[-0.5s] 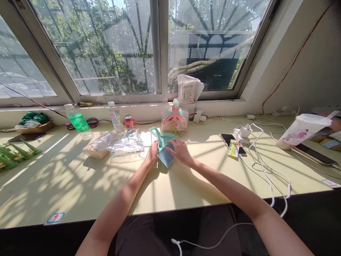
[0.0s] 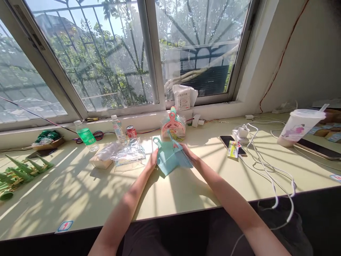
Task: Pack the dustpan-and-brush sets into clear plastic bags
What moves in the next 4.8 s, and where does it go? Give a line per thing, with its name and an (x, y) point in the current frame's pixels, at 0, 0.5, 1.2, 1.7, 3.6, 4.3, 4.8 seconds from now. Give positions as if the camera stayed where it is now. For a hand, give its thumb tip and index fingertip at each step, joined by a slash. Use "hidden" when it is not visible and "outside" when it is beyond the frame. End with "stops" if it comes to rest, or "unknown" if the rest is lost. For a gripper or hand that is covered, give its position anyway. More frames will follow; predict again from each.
teal dustpan: (167, 154) (168, 158) (179, 159) (180, 158) (169, 149) (170, 151) (171, 152)
small teal brush with blue bristles: (180, 153) (199, 157) (182, 159) (184, 160) (172, 151) (173, 153) (173, 155)
yellow label card: (233, 149) (233, 149) (233, 149) (233, 149) (212, 162) (202, 165) (173, 161)
right hand: (171, 144)/(175, 150) (191, 152)/(194, 151) (176, 156)/(175, 156) (175, 157)/(174, 157) (221, 170)/(218, 164) (201, 166)/(201, 165) (178, 152)/(175, 148)

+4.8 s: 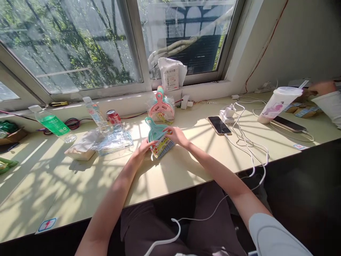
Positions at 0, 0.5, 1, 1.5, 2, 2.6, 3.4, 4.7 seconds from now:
teal dustpan: (159, 137) (158, 134) (159, 133) (162, 134) (163, 135) (162, 136) (163, 131) (164, 128)
small teal brush with blue bristles: (161, 140) (162, 136) (162, 135) (164, 135) (165, 136) (164, 137) (164, 133) (166, 130)
yellow label card: (161, 146) (163, 137) (164, 136) (167, 136) (168, 136) (167, 138) (167, 134) (168, 133)
clear plastic bag: (115, 139) (115, 139) (115, 139) (116, 139) (141, 137) (138, 131) (144, 128) (164, 126)
left hand: (160, 141)/(159, 138) (160, 139)/(156, 130) (156, 136)/(154, 131) (131, 140)/(135, 136) (141, 143)/(141, 138) (134, 137)/(137, 137) (147, 131)/(131, 124) (164, 139)/(158, 130)

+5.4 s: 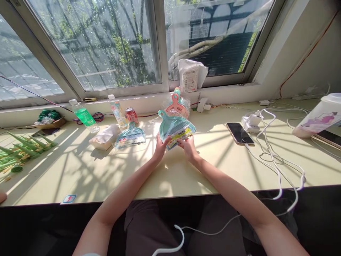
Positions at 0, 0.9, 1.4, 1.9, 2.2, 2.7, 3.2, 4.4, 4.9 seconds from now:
teal dustpan: (175, 127) (178, 126) (175, 126) (163, 132) (174, 128) (174, 126) (174, 127) (174, 129) (163, 125)
small teal brush with blue bristles: (176, 130) (180, 129) (177, 129) (166, 134) (175, 130) (175, 130) (176, 130) (176, 132) (166, 126)
yellow label card: (180, 137) (181, 132) (179, 133) (170, 139) (178, 134) (178, 133) (178, 134) (179, 135) (168, 130)
clear plastic bag: (175, 129) (178, 129) (177, 128) (165, 134) (175, 130) (175, 129) (175, 130) (175, 132) (166, 128)
left hand: (170, 135)/(163, 127) (177, 141)/(178, 135) (160, 127)/(172, 129) (158, 129)/(168, 127) (153, 128)/(171, 128) (171, 136)/(170, 134) (173, 137)/(171, 135) (173, 141)/(173, 133) (159, 134)/(163, 130)
right hand: (176, 138)/(184, 134) (179, 135)/(186, 132) (177, 134)/(183, 130) (170, 141)/(175, 134) (177, 135)/(183, 130) (177, 136)/(182, 131) (180, 131)/(183, 130) (179, 130)/(182, 131) (186, 129)/(182, 122)

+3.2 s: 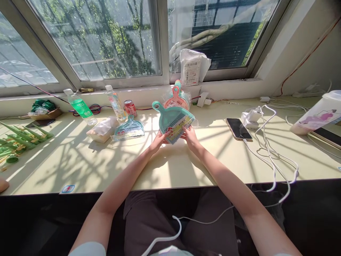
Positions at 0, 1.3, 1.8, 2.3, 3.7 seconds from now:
teal dustpan: (174, 121) (174, 123) (162, 118) (169, 123) (172, 127)
small teal brush with blue bristles: (175, 124) (175, 126) (165, 120) (171, 125) (173, 128)
yellow label card: (177, 128) (178, 129) (167, 123) (172, 128) (174, 133)
clear plastic bag: (175, 124) (175, 126) (165, 122) (170, 126) (172, 130)
left hand: (172, 131)/(170, 129) (172, 135)/(172, 127) (158, 128)/(162, 124) (164, 130)/(164, 132) (168, 138)/(167, 136)
right hand: (179, 125)/(182, 125) (179, 124)/(181, 126) (185, 123)/(182, 116) (184, 123)/(181, 127) (182, 123)/(181, 127)

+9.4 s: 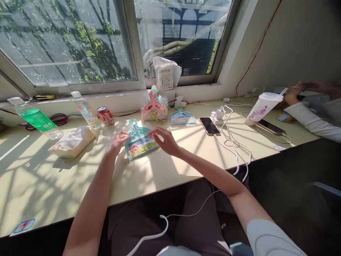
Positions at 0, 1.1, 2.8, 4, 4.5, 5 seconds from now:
teal dustpan: (140, 141) hidden (152, 124) (150, 136) (134, 139) (138, 139)
small teal brush with blue bristles: (141, 143) hidden (156, 127) (156, 142) (170, 137) (175, 142)
yellow label card: (142, 148) (162, 145) stops
clear plastic bag: (141, 144) hidden (100, 136) (104, 134) stops
right hand: (146, 133)/(145, 138) (159, 129)/(158, 128) (160, 127)/(165, 125) (152, 132)/(155, 133) (167, 129)/(170, 130) (208, 125)/(221, 122)

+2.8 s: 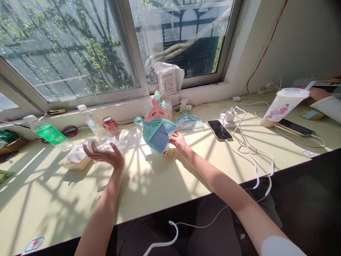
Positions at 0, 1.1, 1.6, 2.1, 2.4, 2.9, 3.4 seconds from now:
teal dustpan: (157, 132) (155, 146) (139, 148) (143, 148) (145, 148) stops
small teal brush with blue bristles: (161, 135) (161, 151) (176, 144) (182, 149) stops
black smartphone: (220, 130) (220, 130) (220, 130) (218, 128) (219, 128) (229, 162) (238, 165)
left hand: (113, 141)/(94, 138) (153, 150)/(151, 142) (130, 139)/(129, 145) unknown
right hand: (165, 135)/(170, 132) (157, 141)/(160, 142) (173, 136)/(175, 137) (218, 129)/(232, 124) (216, 138)/(230, 125) (235, 178)/(241, 161) (246, 180)/(251, 163)

